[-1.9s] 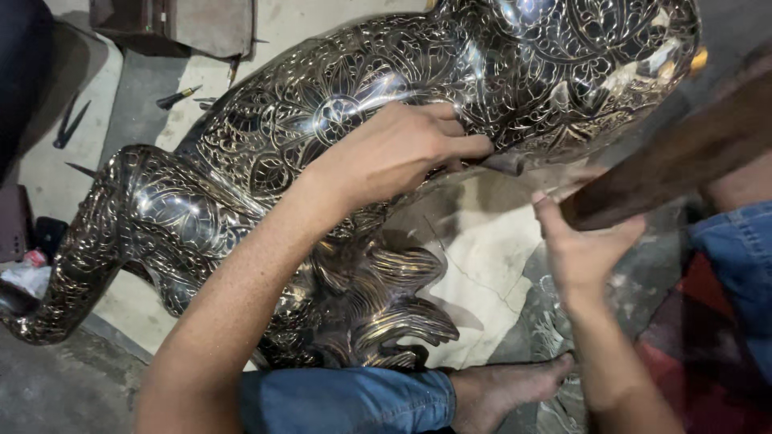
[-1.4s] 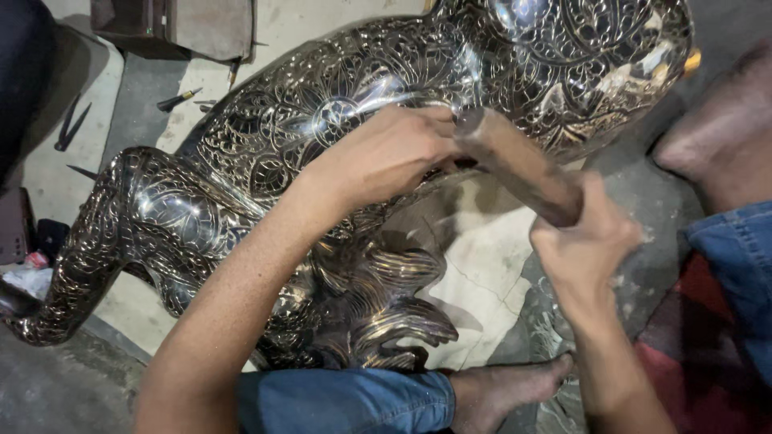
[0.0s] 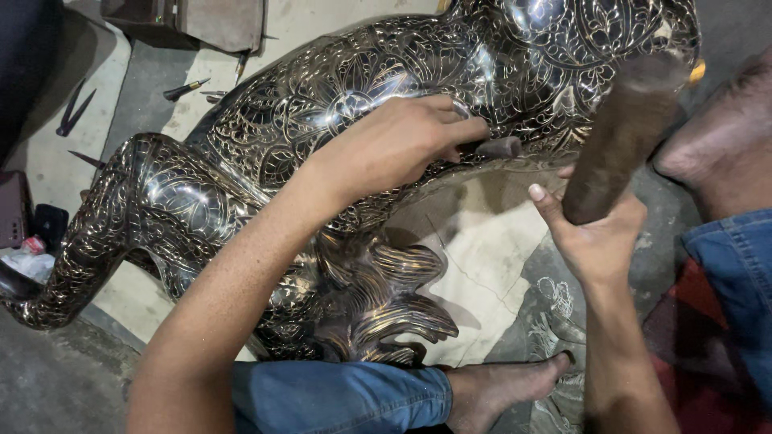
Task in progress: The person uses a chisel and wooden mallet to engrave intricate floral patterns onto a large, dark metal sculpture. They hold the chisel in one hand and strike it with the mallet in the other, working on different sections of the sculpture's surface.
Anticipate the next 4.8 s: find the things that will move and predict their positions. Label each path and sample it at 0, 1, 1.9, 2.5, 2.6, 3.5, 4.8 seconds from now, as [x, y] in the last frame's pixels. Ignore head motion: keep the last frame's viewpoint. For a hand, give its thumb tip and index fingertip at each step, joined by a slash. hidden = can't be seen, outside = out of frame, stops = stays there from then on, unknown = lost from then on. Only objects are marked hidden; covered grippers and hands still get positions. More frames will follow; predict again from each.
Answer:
wooden mallet stick: [620, 139] [561, 157] [572, 155] [542, 165] [584, 163] [571, 161] [606, 172]
right hand: [540, 190]/[564, 180] [565, 192]/[588, 185] [567, 183]/[584, 177] [564, 199]/[580, 177] [558, 192]/[578, 174] [555, 189]/[589, 165] [553, 192]/[591, 162]

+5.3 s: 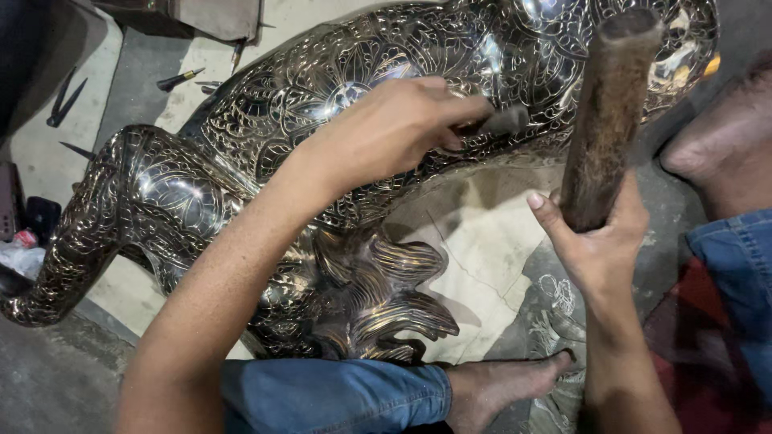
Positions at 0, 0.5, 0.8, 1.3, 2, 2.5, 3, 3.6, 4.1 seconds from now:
wooden mallet stick: [609, 121] [641, 129] [562, 135] [654, 123] [558, 125] [681, 133] [539, 136] [685, 162] [570, 136]
metal chisel: [498, 123] [497, 142] [496, 143] [499, 140] [492, 139] [495, 136] [484, 137] [494, 137] [492, 138]
left hand: [440, 130]/[489, 104] [446, 133]/[490, 119] [445, 133]/[485, 123] [435, 124]/[489, 116] [439, 119]/[481, 117] [439, 118]/[489, 111] [442, 111]/[484, 117] [438, 116]/[483, 110] [446, 121]/[481, 114]
right hand: [536, 194]/[580, 172] [546, 187]/[604, 163] [537, 192]/[598, 152] [542, 188]/[617, 153] [532, 199]/[609, 152] [562, 189]/[658, 152] [555, 191]/[585, 137] [566, 178]/[651, 144] [541, 193]/[608, 162]

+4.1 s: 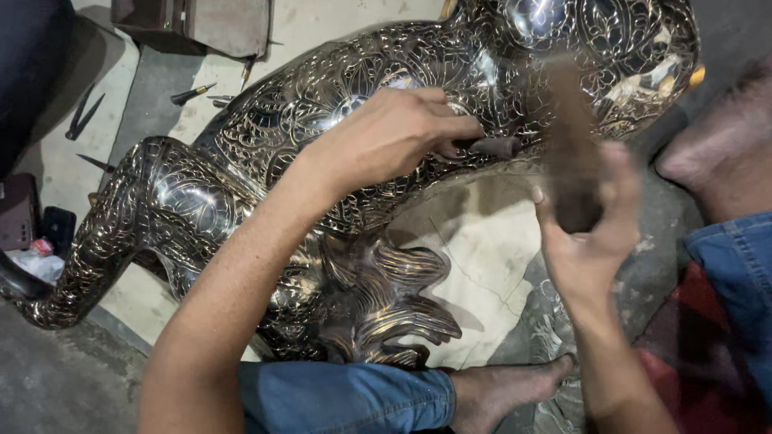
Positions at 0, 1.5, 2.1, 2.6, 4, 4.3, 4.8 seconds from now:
wooden mallet stick: [569, 145] [612, 122] [619, 178] [602, 153] [525, 156] [645, 160] [622, 203]
metal chisel: [492, 147] [465, 127] [474, 140] [474, 140] hidden [473, 148] [463, 152]
left hand: [447, 131]/[481, 124] [440, 146]/[458, 119] [425, 146]/[460, 127] [421, 149]/[459, 125] [424, 144]/[457, 135] [430, 146]/[456, 132] [414, 146]/[450, 136]
right hand: [542, 201]/[606, 169] [553, 195]/[611, 156] [597, 197]/[618, 152] [579, 198]/[634, 155] [565, 193]/[598, 149] [573, 182]/[694, 131] [574, 188]/[610, 164]

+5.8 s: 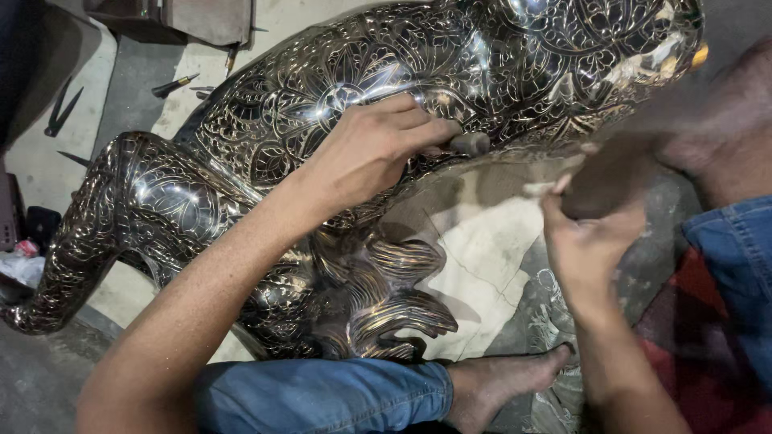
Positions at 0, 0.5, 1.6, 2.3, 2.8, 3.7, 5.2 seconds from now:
wooden mallet stick: [627, 157] [564, 162] [631, 115] [467, 129] [487, 115] [505, 113] [613, 129]
metal chisel: [466, 145] [464, 147] [462, 126] [459, 135] [457, 141] [459, 140] [462, 145]
left hand: [418, 136]/[450, 129] [418, 139]/[446, 131] [438, 152]/[451, 116] [409, 160]/[444, 136] [408, 152]/[447, 124] [430, 159]/[446, 125] [419, 154]/[450, 132]
right hand: [558, 187]/[583, 158] [567, 185]/[598, 146] [531, 172]/[556, 168] [558, 185]/[545, 132] [560, 176]/[579, 98] [571, 176]/[610, 106] [562, 166]/[605, 100]

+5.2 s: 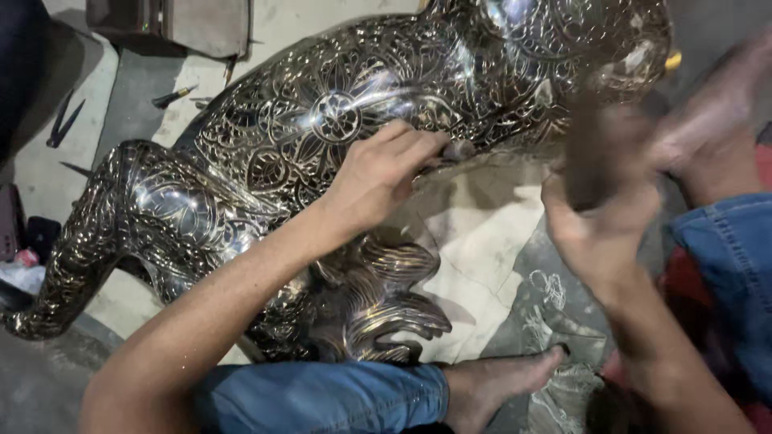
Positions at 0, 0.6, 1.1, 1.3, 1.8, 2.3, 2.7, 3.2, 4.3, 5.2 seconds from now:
wooden mallet stick: [597, 133] [523, 120] [480, 137] [496, 131] [498, 121] [507, 135] [471, 156] [536, 124] [622, 170] [542, 155]
metal chisel: [455, 151] [453, 154] [449, 158] [456, 157] [456, 147] [464, 152] [464, 154] [464, 158] [462, 159] [470, 159]
left hand: [413, 161]/[442, 139] [409, 171]/[441, 139] [399, 174]/[440, 140] [406, 173]/[442, 144] [414, 160]/[447, 136] [429, 176]/[452, 137] [430, 182]/[439, 167] [433, 189]/[446, 148] [433, 187]/[444, 151] [439, 174]/[452, 149]
right hand: [551, 170]/[588, 105] [546, 189]/[572, 123] [541, 215]/[541, 152] [540, 200]/[551, 149] [545, 186]/[560, 131] [559, 191]/[580, 140] [552, 206]/[557, 155] [558, 205]/[573, 149] [551, 191]/[574, 160] [565, 185]/[579, 145]

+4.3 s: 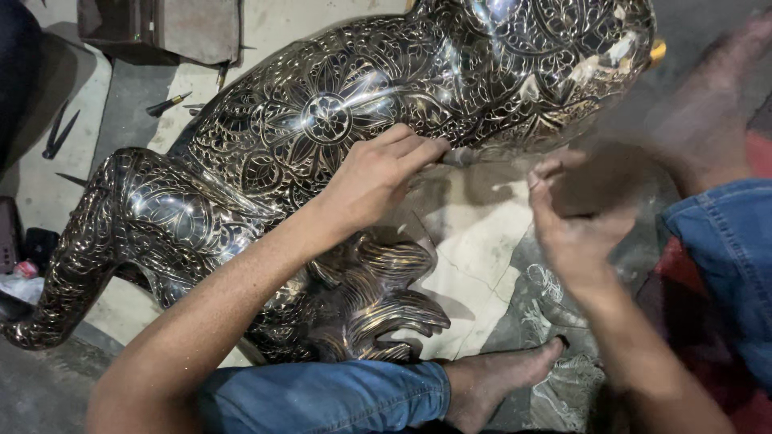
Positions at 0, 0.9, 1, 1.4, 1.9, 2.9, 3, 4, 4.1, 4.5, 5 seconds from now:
wooden mallet stick: [615, 163] [536, 151] [499, 153] [564, 114] [531, 155] [645, 166] [541, 150] [597, 161] [533, 152] [512, 157] [651, 168]
metal chisel: [457, 157] [465, 156] [466, 156] [470, 154] [470, 163] [469, 171] [470, 169] stops
left hand: [429, 185]/[439, 150] [435, 173]/[447, 148] [442, 176]/[448, 155] [417, 181]/[454, 141] [439, 177]/[458, 150] [434, 177]/[460, 156] [426, 176]/[457, 156] [421, 172]/[461, 153] [423, 174]/[463, 152] [428, 170]/[465, 152] [424, 175]/[459, 155]
right hand: [546, 186]/[568, 154] [559, 179]/[572, 139] [560, 191]/[559, 148] [509, 189]/[531, 163] [531, 167]/[557, 153] [544, 172]/[570, 157] [539, 178]/[552, 160] [542, 182]/[566, 157] [542, 179]/[557, 151] [550, 177]/[560, 152] [546, 173]/[574, 147]

